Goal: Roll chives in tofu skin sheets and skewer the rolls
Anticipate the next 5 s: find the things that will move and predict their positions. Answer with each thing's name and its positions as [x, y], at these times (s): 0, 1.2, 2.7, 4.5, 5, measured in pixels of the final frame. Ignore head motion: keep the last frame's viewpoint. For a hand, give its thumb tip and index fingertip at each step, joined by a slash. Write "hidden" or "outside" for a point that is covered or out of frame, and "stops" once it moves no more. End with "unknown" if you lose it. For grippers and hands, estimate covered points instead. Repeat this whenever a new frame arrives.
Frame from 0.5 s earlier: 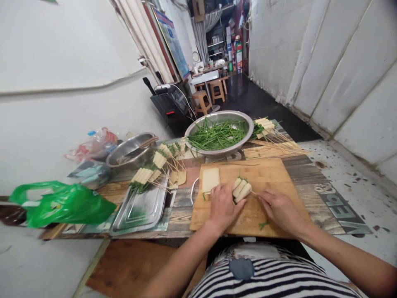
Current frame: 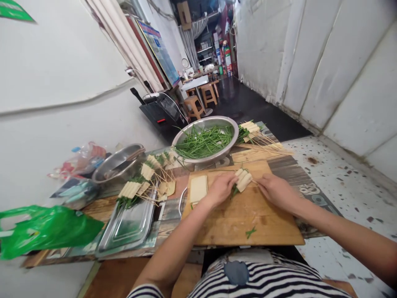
tofu skin sheet: [198, 189] [198, 189] [196, 189] [219, 209] [219, 209]
left hand: [239, 182]/[240, 182] [237, 183]/[242, 182] [186, 205]/[191, 200] [212, 222]/[215, 214] unknown
right hand: [258, 184]/[256, 187] [243, 190]/[237, 190] [204, 194]/[205, 200] unknown

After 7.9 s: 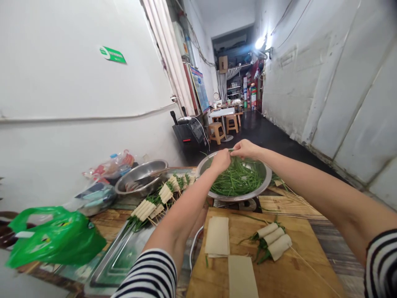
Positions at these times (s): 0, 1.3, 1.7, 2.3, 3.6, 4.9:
small bunch of chives: [232, 155] [240, 147] [244, 145] [242, 168] [222, 242] outside
left hand: [228, 153]/[229, 156] [233, 166]/[235, 168] unknown
right hand: [231, 155]/[235, 157] [242, 136]/[242, 138] [244, 138]/[245, 139] [245, 168]/[237, 158] [231, 227]/[228, 230] outside

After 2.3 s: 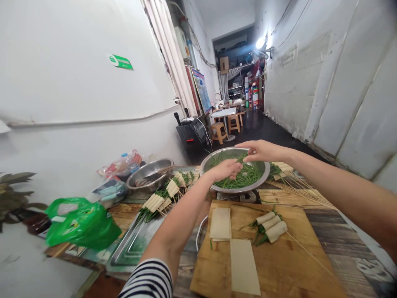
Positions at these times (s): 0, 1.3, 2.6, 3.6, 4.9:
tofu skin sheet: [244, 265] [244, 265] [243, 257] stops
small bunch of chives: [241, 161] [223, 221] [243, 273] hidden hidden
left hand: [247, 163]/[241, 168] [231, 206]/[239, 215] [235, 286]/[240, 274] [238, 273]/[240, 272] [239, 274]/[239, 275]
right hand: [244, 161]/[237, 153] [231, 209]/[228, 212] [255, 297]/[247, 285] [249, 268]/[251, 279] [259, 290]/[247, 281]

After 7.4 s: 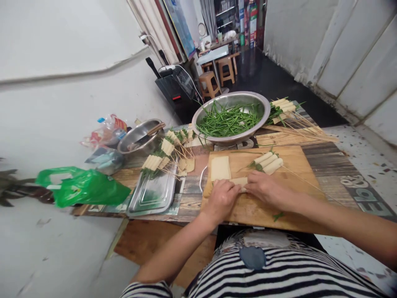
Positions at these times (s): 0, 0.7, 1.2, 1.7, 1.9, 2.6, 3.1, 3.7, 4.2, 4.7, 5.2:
skewer of tofu skin chive rolls: [269, 162] [269, 162] [269, 162] [270, 163] [272, 164] [263, 198] [260, 193] [258, 192] [257, 192] [251, 186] [251, 185]
tofu skin sheet: [241, 185] [239, 181] [238, 180] [243, 175] stops
left hand: [241, 192]/[240, 190] [239, 187]/[238, 186] [239, 179]/[238, 181] [240, 180]/[240, 181] [239, 181]/[241, 181] [240, 179]/[241, 181] [239, 180]/[242, 182] [240, 180]/[242, 182] [240, 180]/[242, 183] [242, 177]/[241, 187] [245, 189]/[243, 181]
right hand: [244, 188]/[251, 194] [241, 180]/[248, 186] [239, 178]/[244, 182] [283, 173]/[282, 171] [298, 179]/[293, 180] [296, 211]/[282, 208] [289, 206]/[278, 203] [290, 206]/[277, 203] [287, 206]/[275, 203] [277, 195]/[271, 200] [275, 194]/[271, 197]

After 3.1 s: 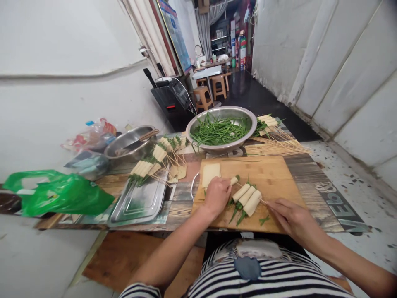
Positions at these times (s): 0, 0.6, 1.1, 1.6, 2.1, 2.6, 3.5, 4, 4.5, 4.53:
skewer of tofu skin chive rolls: [247, 197] [246, 196] [246, 196] [240, 191] [241, 190] [242, 190] [243, 189] [243, 189] [251, 181] [251, 181]
tofu skin sheet: [233, 181] [233, 182] [233, 181] [231, 181] [231, 182] [231, 181] [232, 182] [233, 182] [239, 176] [240, 177]
small bunch of chives: [238, 178] [238, 178] [238, 178] [237, 177] [238, 176] [237, 176] [238, 176] [239, 176] [245, 170] [245, 171]
left hand: [229, 186]/[232, 188] [230, 186]/[232, 188] [230, 186]/[232, 190] [231, 183]/[231, 193] [235, 195]/[233, 187] [233, 195]/[232, 183] unknown
right hand: [273, 209]/[264, 207] [274, 209]/[263, 207] [271, 209]/[261, 207] [263, 199]/[258, 204] [261, 198]/[258, 202] [258, 198]/[252, 196] [238, 199]/[233, 196] unknown

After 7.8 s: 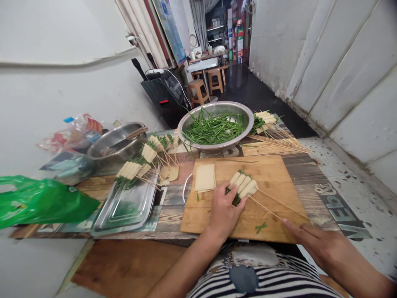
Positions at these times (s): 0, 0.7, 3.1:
right hand: [306, 236]/[282, 221] [294, 228]/[273, 215] unknown

